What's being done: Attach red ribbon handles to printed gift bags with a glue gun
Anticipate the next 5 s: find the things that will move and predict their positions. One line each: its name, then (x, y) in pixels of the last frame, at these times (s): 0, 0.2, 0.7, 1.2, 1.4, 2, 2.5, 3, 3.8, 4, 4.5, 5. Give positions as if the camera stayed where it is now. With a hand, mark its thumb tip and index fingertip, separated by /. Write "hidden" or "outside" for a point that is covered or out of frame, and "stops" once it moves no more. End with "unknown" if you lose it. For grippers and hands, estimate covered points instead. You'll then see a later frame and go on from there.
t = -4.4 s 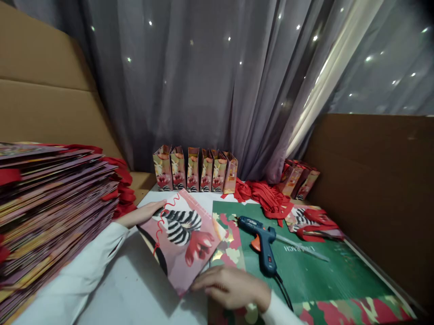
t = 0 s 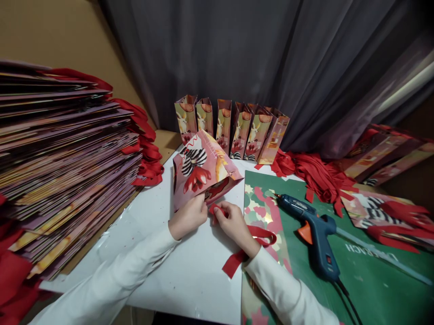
pink zebra-print gift bag: (203, 172) (204, 172) (206, 172) (208, 173) (209, 173) (211, 170) (202, 163) (205, 169) (206, 178) stops
red ribbon handle: (260, 235) (260, 235) (260, 236) (259, 236) (259, 237) (260, 240) (245, 247) (298, 245) (227, 248) stops
right hand: (215, 208)/(214, 216) (216, 207)/(214, 214) (217, 206)/(215, 209) (218, 204)/(221, 208) (219, 203)/(218, 207) (219, 211)/(220, 224) (278, 295)/outside (399, 287)/(389, 282) (227, 211)/(226, 222) (227, 211)/(226, 220) (226, 213)/(228, 224) (228, 210)/(225, 222)

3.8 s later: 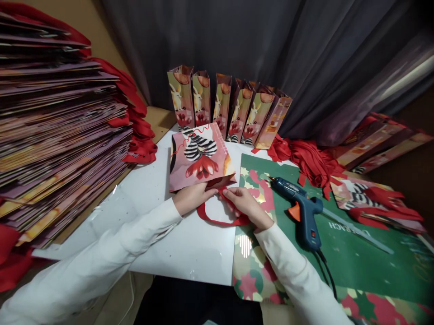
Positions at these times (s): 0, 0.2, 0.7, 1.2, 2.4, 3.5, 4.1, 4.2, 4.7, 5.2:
red ribbon handle: (220, 223) (220, 224) (221, 224) (221, 224) (222, 229) (226, 240) (227, 247) stops
left hand: (216, 189)/(211, 186) (216, 187)/(207, 184) (215, 188)/(203, 189) (215, 188)/(205, 189) (213, 187)/(205, 187) (212, 195)/(208, 190) (206, 203)/(211, 195) (205, 209)/(213, 200) (196, 216)/(209, 206) (184, 219)/(210, 210)
right hand: (221, 190)/(220, 200) (222, 191)/(221, 199) (221, 191)/(223, 202) (223, 189)/(220, 200) (224, 186)/(227, 194) (228, 184)/(224, 190) (223, 170)/(215, 161) (223, 169)/(216, 161) (224, 170)/(218, 162) (233, 178)/(227, 167)

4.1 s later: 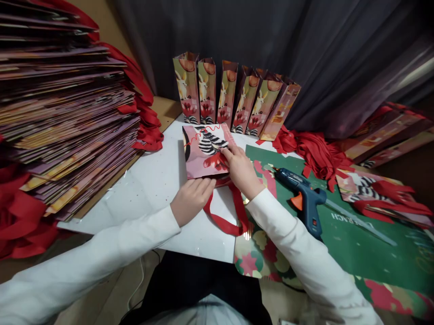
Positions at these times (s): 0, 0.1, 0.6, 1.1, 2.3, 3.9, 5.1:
red ribbon handle: (229, 228) (229, 228) (229, 228) (229, 228) (218, 225) (228, 232) (228, 232)
left hand: (209, 188)/(215, 181) (209, 194)/(217, 186) (200, 200)/(213, 191) (189, 203)/(213, 195) (193, 202)/(216, 190) (192, 200)/(215, 191) (189, 201)/(214, 192)
right hand: (226, 158)/(219, 149) (227, 157)/(220, 150) (228, 157)/(222, 150) (237, 165)/(231, 155) (216, 221)/(210, 209) (305, 211)/(315, 220) unknown

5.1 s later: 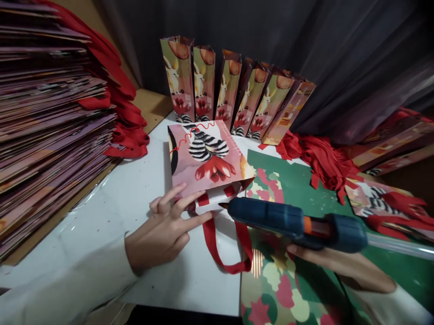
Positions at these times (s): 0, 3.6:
left hand: (181, 226)/(214, 215) (186, 235)/(212, 217)

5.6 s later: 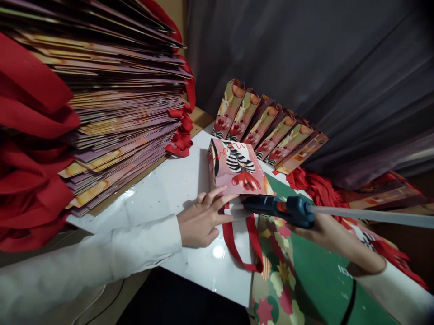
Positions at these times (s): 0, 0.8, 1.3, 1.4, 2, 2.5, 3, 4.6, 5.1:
blue hot glue gun: (288, 210) (282, 205) (280, 209) (280, 208) (302, 226) (285, 219) (311, 233) hidden (326, 245)
left hand: (214, 227)/(236, 220) (220, 230)/(235, 220) (219, 229)/(241, 215) (218, 229)/(242, 214) (216, 227)/(236, 218) (224, 220)/(233, 218) (222, 219)/(235, 217) (222, 210)/(231, 208) (216, 202)/(222, 204)
right hand: (290, 223)/(293, 222) (293, 216)/(301, 218) (292, 213)/(294, 217) (293, 216)/(293, 218) (297, 247)/(297, 237) (287, 236)/(284, 227) (300, 248)/(306, 247) unknown

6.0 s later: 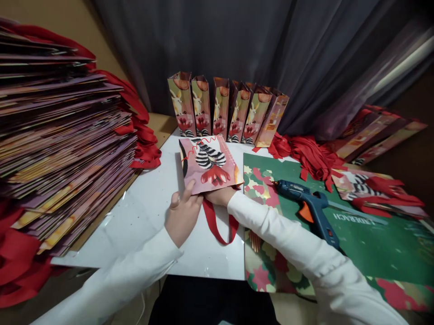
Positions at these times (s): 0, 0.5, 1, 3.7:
red ribbon handle: (224, 242) (226, 251) (215, 235) (229, 248)
right hand: (203, 188)/(196, 181) (238, 224)/(227, 217) (227, 211)/(220, 205) (213, 190)/(207, 179)

